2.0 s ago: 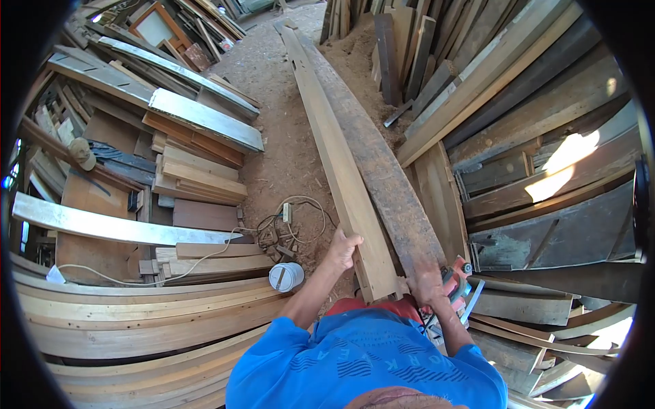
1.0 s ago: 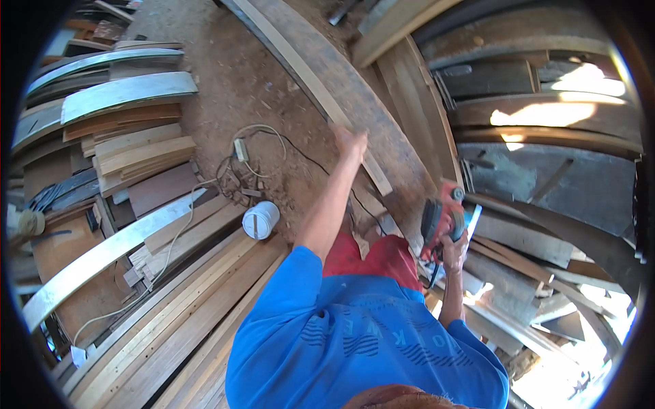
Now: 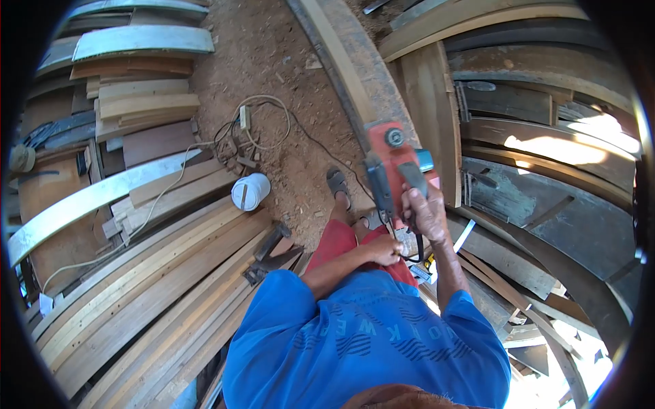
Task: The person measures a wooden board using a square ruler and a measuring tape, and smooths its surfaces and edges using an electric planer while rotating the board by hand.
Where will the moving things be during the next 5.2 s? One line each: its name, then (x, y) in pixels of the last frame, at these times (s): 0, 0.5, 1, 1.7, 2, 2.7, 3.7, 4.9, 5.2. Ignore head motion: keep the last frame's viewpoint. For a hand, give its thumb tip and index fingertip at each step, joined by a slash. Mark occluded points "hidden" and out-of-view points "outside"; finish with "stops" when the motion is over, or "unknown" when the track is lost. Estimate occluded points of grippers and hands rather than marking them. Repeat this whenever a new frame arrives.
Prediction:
red electric planer: (395, 172) (427, 169) (413, 183) (390, 180) (369, 131) (312, 28) outside outside outside
black planer power cord with yellow tape: (393, 237) (334, 244) (291, 210) (343, 238) (339, 214) (319, 161) (287, 108) (265, 17) (255, 10)
left hand: (394, 260)/(396, 254) (258, 238)/(256, 239) (174, 197)/(175, 203) (266, 227)/(261, 230) (268, 214)/(262, 217) (261, 199)/(258, 199) (236, 172)/(234, 176) (218, 74)/(214, 80) (212, 61)/(209, 66)
right hand: (412, 188)/(405, 189) (460, 170)/(445, 165) (450, 153)/(435, 161) (402, 197)/(400, 202) (383, 155)/(385, 166) (328, 41)/(336, 58) outside outside outside

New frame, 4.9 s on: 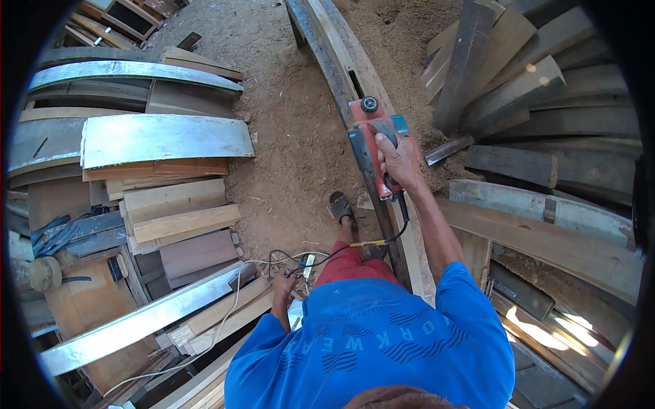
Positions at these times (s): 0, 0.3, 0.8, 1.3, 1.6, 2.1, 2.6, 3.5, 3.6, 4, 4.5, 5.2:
long wooden board: (394, 199) (394, 199) (394, 199) (394, 199) (394, 199) (394, 199) (394, 199) (394, 199) (394, 199) (341, 55) (380, 144) (417, 297)
red electric planer: (376, 143) (359, 98) (334, 52) (318, 25) (309, 3) outside outside outside outside (396, 55) (343, 287) (334, 367)
black planer power cord with yellow tape: (356, 244) (342, 223) (336, 200) (323, 182) (318, 155) (311, 130) (303, 100) (302, 9) (302, 10) (311, 49) (283, 220) (309, 311)
left hand: (296, 274)/(291, 277) (284, 249)/(280, 251) (273, 230)/(269, 232) (259, 209)/(255, 214) (252, 178)/(248, 183) (247, 145)/(242, 150) (242, 111)/(238, 116) (271, 30)/(266, 36) (281, 6)/(278, 15) (322, 6)/(322, 16) (353, 148)/(365, 140) (404, 290)/(431, 296)
right hand: (379, 134)/(376, 140) (361, 90)/(361, 102) (338, 42)/(342, 57) (324, 17)/(328, 30) outside/(316, 9) outside outside outside outside (404, 36)/(405, 45) (342, 308)/(345, 299) (341, 387)/(339, 378)

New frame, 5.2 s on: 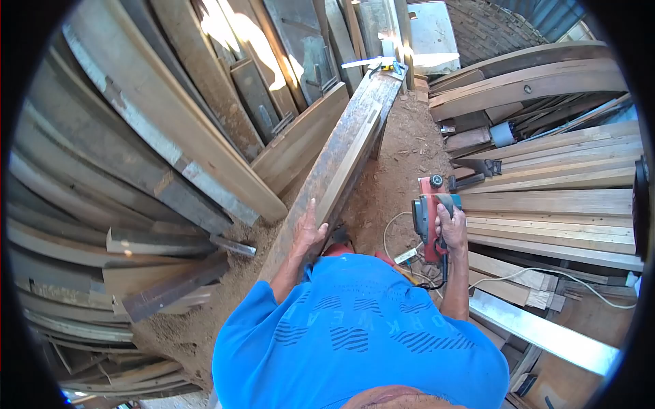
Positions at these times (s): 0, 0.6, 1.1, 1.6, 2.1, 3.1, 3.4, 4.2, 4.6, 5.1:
long wooden board: (322, 210) (336, 189) (331, 195) (321, 206) (322, 225) (398, 103) (412, 90) (424, 98) (430, 76) (423, 62)
red electric planer: (434, 217) (435, 132) (401, 76) (372, 87) (369, 88) (439, 45) stops
black planer power cord with yellow tape: (409, 274) (442, 200) (436, 120) (394, 120) (420, 169) stops
left hand: (326, 227)/(312, 201) (354, 170)/(344, 157) (357, 166)/(345, 161) (359, 150)/(332, 161) (356, 138)/(356, 148) (492, 40)/(430, 23) (524, 43)/(475, 21) (542, 34)/(500, 8) (518, 31)/(486, 47) (508, 15)/(492, 60)
right hand: (441, 203)/(437, 207) (438, 109)/(437, 117) (400, 68)/(402, 72) (372, 77)/(376, 80) (375, 76)/(368, 75) outside outside outside outside/(506, 13) outside/(505, 15)

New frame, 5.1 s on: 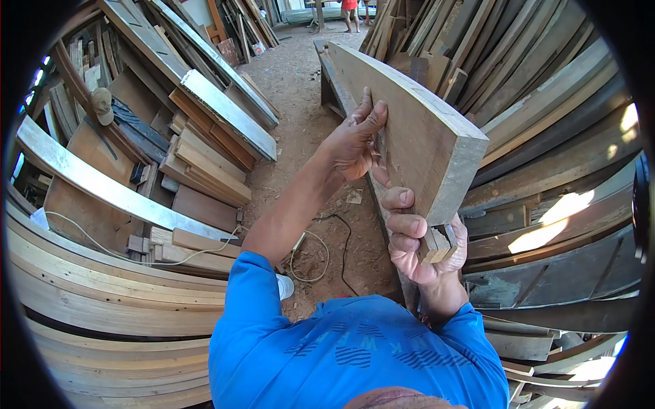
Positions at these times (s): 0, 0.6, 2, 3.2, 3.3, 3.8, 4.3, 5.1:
long wooden board: (399, 112) (384, 129) (385, 110) (369, 124) (366, 123) (365, 123) (392, 191) (397, 188)
red electric planer: (425, 309) (425, 309) (425, 309) (425, 309) (425, 309) (425, 309) (425, 309) (450, 286)
left hand: (382, 106)/(368, 93) (361, 117)/(387, 111) (328, 129)/(386, 107) (306, 131)/(378, 114) (306, 131)/(378, 115) (306, 127)/(374, 108) (404, 247)/(404, 230) (414, 258)/(397, 243)
right hand: (460, 195)/(392, 171) (440, 189)/(397, 179) (469, 209)/(491, 143) (421, 235)/(463, 179) (418, 235)/(464, 180) (419, 232)/(464, 175) (447, 288)/(462, 268) (452, 296)/(452, 293)

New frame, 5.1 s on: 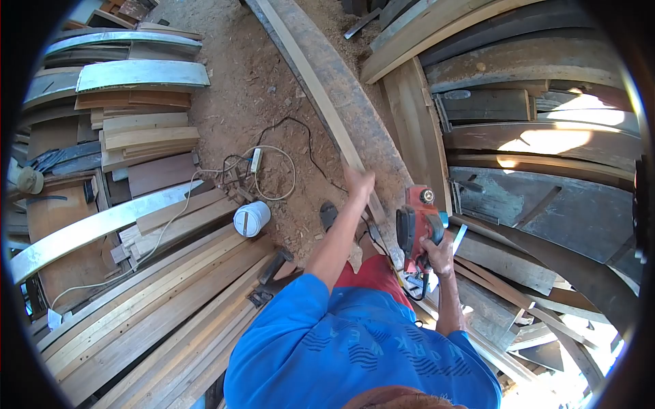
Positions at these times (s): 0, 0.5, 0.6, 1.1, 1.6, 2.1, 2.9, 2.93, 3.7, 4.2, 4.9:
long wooden board: (315, 90) (316, 87) (316, 87) (316, 87) (316, 87) (316, 87) (316, 87) (316, 87) (254, 188) (160, 60) (138, 48)
red electric planer: (420, 225) (399, 185) (384, 174) (339, 125) (296, 58) (372, 182) (377, 124) (389, 127) (399, 211) (385, 219) (385, 217)
black planer power cord with yellow tape: (330, 179) (330, 179) (384, 248) (358, 228) (337, 186) (355, 261) (377, 215) (378, 217) (344, 213) (331, 211) (331, 211)
left hand: (372, 173)/(346, 154) (377, 204)/(369, 187) (378, 232)/(377, 224) (360, 235)/(360, 229) (336, 210)/(330, 208) (335, 255)/(337, 242) (358, 175)/(334, 167) (364, 174)/(340, 166) (253, 308)/(305, 231) (95, 361)/(35, 298) unknown
right hand: (424, 237)/(426, 230) (411, 195)/(407, 201) (396, 181)/(393, 190) (345, 129)/(347, 139) (292, 42)/(295, 54) (382, 197)/(380, 197) (402, 124)/(399, 144) (410, 131)/(406, 149) (405, 202)/(401, 211) (395, 197)/(394, 204) (396, 197)/(393, 202)

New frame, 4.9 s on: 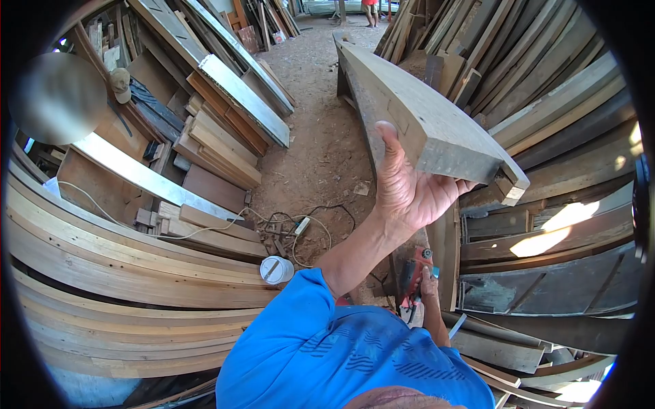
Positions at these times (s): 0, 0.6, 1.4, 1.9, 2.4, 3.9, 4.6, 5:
long wooden board: (420, 112) (426, 117) (383, 204) (364, 216) (341, 201) (343, 206) (336, 185) (339, 178)
yellow and black tape measure: (428, 342) (428, 342) (428, 342) (455, 314) (387, 237) (394, 252) (372, 178) (379, 176)
left hand: (374, 127)/(448, 114) (372, 125)/(451, 118) (361, 244)/(393, 243) (337, 258)/(377, 259) (328, 258)/(332, 243) (320, 249)/(324, 247) (328, 250)/(319, 235) (329, 251)/(319, 235)
right hand: (426, 266)/(422, 272) (426, 270)/(420, 275) (424, 345)/(444, 340) (446, 315)/(448, 315) (383, 242)/(386, 223) (394, 261)/(390, 243) (371, 182)/(369, 172) (378, 181)/(374, 172)

